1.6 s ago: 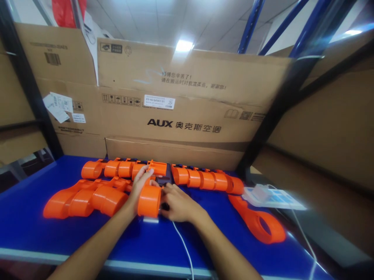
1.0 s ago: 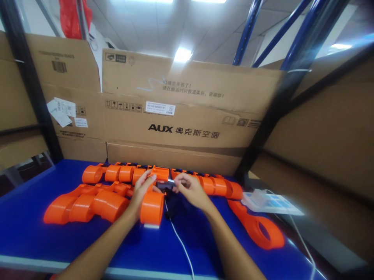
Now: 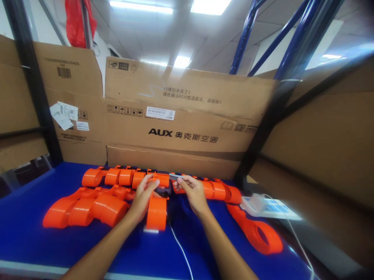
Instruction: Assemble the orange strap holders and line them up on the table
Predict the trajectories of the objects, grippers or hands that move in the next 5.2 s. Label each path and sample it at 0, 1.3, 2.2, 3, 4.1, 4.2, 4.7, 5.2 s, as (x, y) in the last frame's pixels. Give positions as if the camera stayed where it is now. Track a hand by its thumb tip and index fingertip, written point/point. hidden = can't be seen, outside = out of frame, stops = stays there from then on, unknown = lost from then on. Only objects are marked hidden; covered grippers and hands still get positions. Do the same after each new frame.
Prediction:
orange strap holder: (157, 206) (156, 205) (154, 204) (158, 207) (162, 213) (164, 216) stops
small metal blade: (175, 177) (169, 174) (158, 171) (161, 173) (164, 178) stops
small black plastic clip: hidden hidden (169, 200) (180, 180) (166, 182) (165, 184) stops
left hand: (159, 180)/(157, 176) (158, 179)/(155, 173) (157, 178)/(155, 174) (159, 180)/(157, 175) (166, 189)/(164, 180) (168, 191)/(166, 182) stops
right hand: (178, 179)/(177, 181) (180, 178)/(176, 174) (169, 204)/(162, 188) (177, 184)/(178, 173) (173, 188)/(168, 178) (172, 189)/(167, 179) (180, 192)/(178, 196) (184, 199)/(181, 200)

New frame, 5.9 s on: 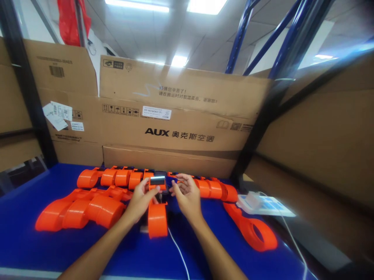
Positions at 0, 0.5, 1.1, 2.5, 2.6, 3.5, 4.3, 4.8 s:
orange strap holder: (157, 213) (158, 214) (156, 213) (156, 218) (156, 218) (153, 215) (153, 217) (154, 226)
small blue plastic connector: (174, 182) (170, 187) (169, 189) (163, 189) (163, 188) (158, 186) (159, 186) (165, 195)
blue strap holder: hidden hidden hidden hidden hidden (191, 224) (194, 215) (178, 201)
left hand: (161, 185)/(158, 180) (161, 187)/(159, 181) (161, 187)/(159, 180) (165, 189)/(167, 183) (164, 189)/(167, 183) (157, 183)/(161, 181) (158, 185)/(162, 182) (163, 191)/(170, 187)
right hand: (173, 181)/(176, 176) (171, 189)/(168, 181) (169, 191)/(172, 195) (167, 186)/(171, 183) (167, 186)/(171, 184) (194, 212)/(187, 210) (194, 194)/(194, 192) (175, 181)/(176, 177)

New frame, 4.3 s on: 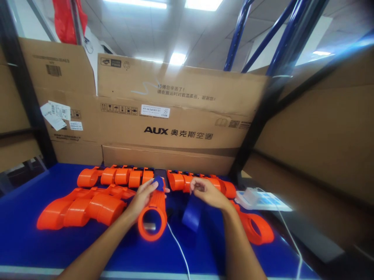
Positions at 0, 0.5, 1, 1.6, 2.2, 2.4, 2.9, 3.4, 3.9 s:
orange strap holder: (153, 214) (154, 222) (152, 213) (167, 197) (167, 198) (166, 196) (154, 185) stops
small blue plastic connector: (159, 184) (164, 193) (154, 182) (157, 181) (158, 183) (158, 184) hidden hidden hidden
blue strap holder: (193, 212) (178, 198) (173, 190) (174, 187) (172, 187) (173, 187) (169, 190) stops
left hand: (157, 183)/(162, 180) (163, 188)/(169, 185) (154, 178)/(164, 174) (159, 184)/(157, 174) (160, 186)/(157, 174) (159, 186)/(156, 173) (157, 187)/(156, 170) (162, 188)/(156, 177) (161, 188)/(156, 176)
right hand: (193, 191)/(193, 189) (175, 179)/(175, 175) (175, 178)/(172, 169) (169, 185)/(169, 172) (167, 187)/(167, 174) (167, 187)/(168, 171) (162, 199)/(166, 174) stops

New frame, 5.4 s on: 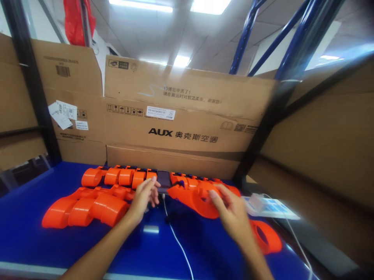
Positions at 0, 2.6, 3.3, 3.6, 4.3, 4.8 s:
orange strap holder: (199, 199) (230, 226) stops
orange strap holder: (264, 236) hidden (157, 208) (157, 212) (157, 213) (159, 210)
small metal blade: (151, 229) (151, 229) (177, 180) (174, 179) (173, 180) (171, 176)
right hand: (211, 190)/(208, 191) (157, 235)/(158, 223) (180, 179)/(180, 180) (180, 178)/(178, 177) stops

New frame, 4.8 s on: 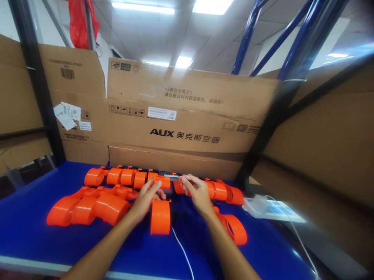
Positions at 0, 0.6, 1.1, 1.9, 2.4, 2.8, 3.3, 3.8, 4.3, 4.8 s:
orange strap holder: (160, 210) (162, 214) (147, 200) (153, 206) (162, 215) (164, 219) (162, 216) (162, 216) (163, 219) (161, 215)
small metal blade: (172, 177) (166, 178) (151, 169) (157, 172) (165, 179) (165, 182) (163, 179) (163, 179) (164, 180) (161, 177)
small black plastic clip: hidden hidden (175, 203) (170, 199) (174, 183) (167, 185) (163, 182) (163, 183) (164, 184) (161, 181)
left hand: (160, 181)/(160, 186) (164, 185)/(165, 189) (146, 171)/(151, 185) (154, 177)/(154, 186) (165, 186)/(164, 187) (170, 192)/(170, 188) (164, 191)/(163, 189) (164, 191)/(163, 190) (165, 191)/(164, 190) (162, 188)/(161, 187)
right hand: (183, 178)/(180, 178) (177, 183)/(176, 190) (174, 204)/(172, 206) (169, 204)/(166, 201) (175, 188)/(172, 180) (173, 191)/(167, 182) (188, 183)/(185, 185) (198, 210)/(196, 204) (205, 215)/(199, 211) (189, 207)/(182, 203)

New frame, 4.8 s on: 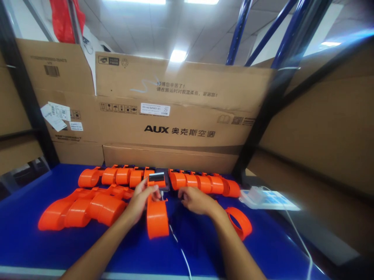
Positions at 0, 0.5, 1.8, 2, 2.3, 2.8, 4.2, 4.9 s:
orange strap holder: (157, 212) (153, 206) (158, 213) (156, 212) (156, 214) (157, 215) (155, 224) (152, 222)
small blue plastic connector: hidden hidden (175, 181) (173, 183) (170, 185) (168, 188) (164, 191) (161, 189)
left hand: (158, 185)/(156, 184) (153, 182)/(152, 180) (162, 186)/(160, 183) (161, 184)/(160, 182) (161, 183)/(161, 182) (162, 186)/(161, 184) (164, 189)/(167, 183) (160, 186)/(165, 181)
right hand: (186, 202)/(180, 199) (185, 207)/(181, 202) (176, 178)/(177, 173) (171, 181)/(174, 178) (169, 186)/(172, 188) (168, 190)/(171, 194) (173, 183)/(172, 185) (182, 216)/(177, 213)

